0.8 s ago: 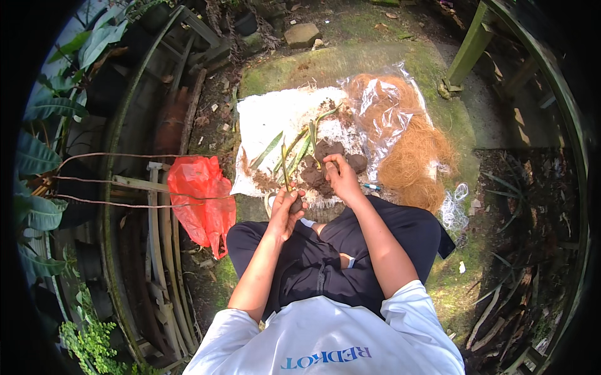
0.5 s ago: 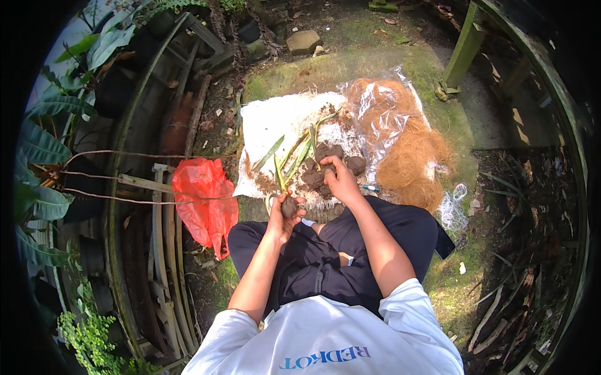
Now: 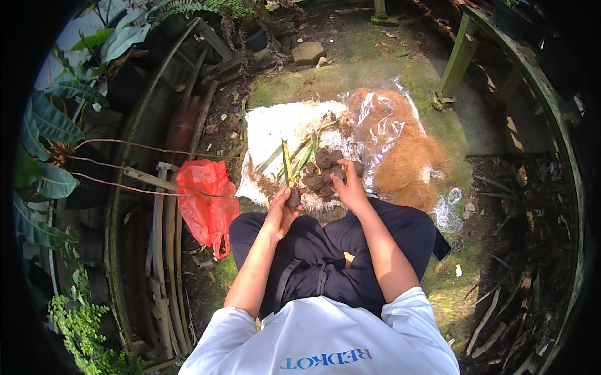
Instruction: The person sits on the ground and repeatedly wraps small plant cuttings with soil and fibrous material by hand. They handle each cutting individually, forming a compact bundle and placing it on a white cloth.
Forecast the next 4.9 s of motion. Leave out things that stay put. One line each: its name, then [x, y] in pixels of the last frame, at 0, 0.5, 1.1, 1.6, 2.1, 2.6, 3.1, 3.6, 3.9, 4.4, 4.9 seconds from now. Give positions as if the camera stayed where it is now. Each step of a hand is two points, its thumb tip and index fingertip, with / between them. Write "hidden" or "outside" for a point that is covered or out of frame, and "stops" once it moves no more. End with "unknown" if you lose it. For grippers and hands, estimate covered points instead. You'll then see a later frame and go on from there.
snake plant cutting with soil ball: [293, 195] [303, 205] [317, 204] [317, 209] [314, 209] [319, 206] [317, 208] [317, 209] [316, 206] [318, 206] [311, 206]
lump of dark soil: [339, 172] [326, 193] [326, 212] [323, 217] hidden hidden hidden hidden hidden hidden hidden
left hand: [286, 188]/[295, 190] [293, 196]/[308, 202] [308, 201]/[314, 197] [312, 209]/[317, 204] [309, 208]/[311, 205] [314, 209]/[312, 199] [313, 211]/[320, 208] [310, 205]/[322, 207] [308, 202]/[324, 208] [311, 206]/[327, 213] [302, 202]/[315, 202]
right hand: [335, 176]/[338, 164] [324, 194]/[322, 187] [324, 210]/[324, 202] [320, 216]/[322, 205] [316, 215]/[323, 211] [321, 204]/[322, 203] [319, 206]/[319, 203] [318, 207]/[320, 204] [314, 209]/[318, 197] [318, 203]/[319, 199] [314, 206]/[314, 196]

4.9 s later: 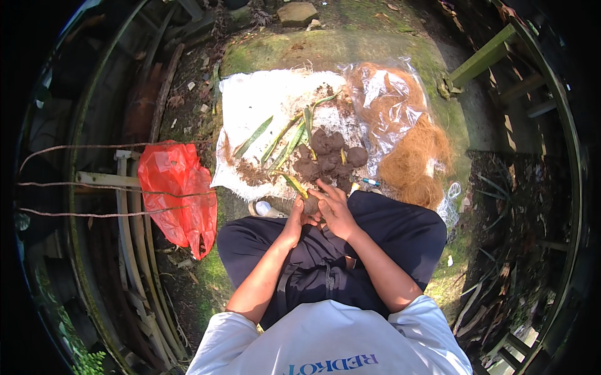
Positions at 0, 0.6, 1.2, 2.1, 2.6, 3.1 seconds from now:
snake plant cutting with soil ball: [310, 202] [313, 207] [311, 202] [309, 201] [316, 210] [323, 219]
left hand: [299, 198]/[311, 194] [310, 203]/[317, 204] [315, 208]/[316, 202] [313, 201]/[315, 202] [311, 216]/[309, 200] [312, 227]/[314, 207]
right hand: [317, 205]/[313, 190] [317, 208]/[312, 200] [321, 200]/[315, 194] [318, 203]/[313, 193] [324, 211]/[319, 196] [325, 228]/[323, 208]

